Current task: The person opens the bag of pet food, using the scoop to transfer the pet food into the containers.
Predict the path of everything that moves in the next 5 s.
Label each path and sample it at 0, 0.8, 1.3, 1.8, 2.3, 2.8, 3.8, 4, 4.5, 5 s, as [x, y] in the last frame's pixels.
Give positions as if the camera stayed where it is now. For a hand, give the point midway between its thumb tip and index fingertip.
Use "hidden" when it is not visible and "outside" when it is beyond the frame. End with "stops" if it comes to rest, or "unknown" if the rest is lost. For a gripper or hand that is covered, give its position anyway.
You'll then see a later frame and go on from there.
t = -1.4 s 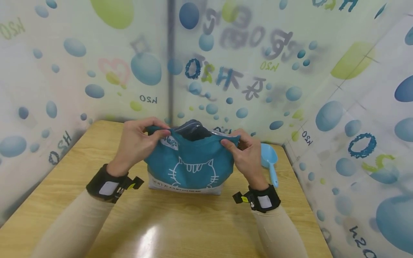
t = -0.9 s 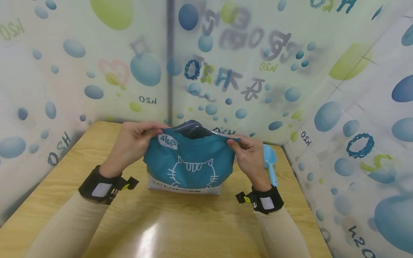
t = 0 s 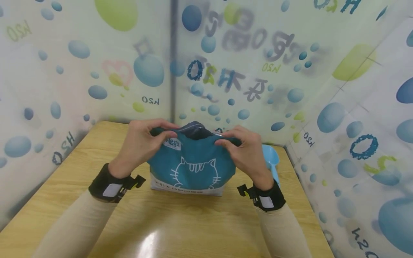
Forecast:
left hand: [174, 132] [172, 133] [180, 136] [180, 136] [199, 139] [202, 141] [189, 139] stops
right hand: [214, 140] [214, 141] [208, 140] [209, 142] [207, 142] [208, 142] [209, 143] [209, 143] [202, 141] [195, 140]

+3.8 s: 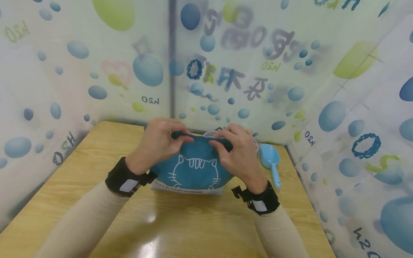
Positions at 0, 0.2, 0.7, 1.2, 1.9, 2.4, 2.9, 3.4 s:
left hand: [188, 138] [188, 138] [183, 137] [186, 137] [182, 136] [177, 134] [173, 133] [160, 130]
right hand: [207, 142] [208, 142] [201, 141] [193, 140] [207, 142] [218, 140] [228, 139] [232, 139]

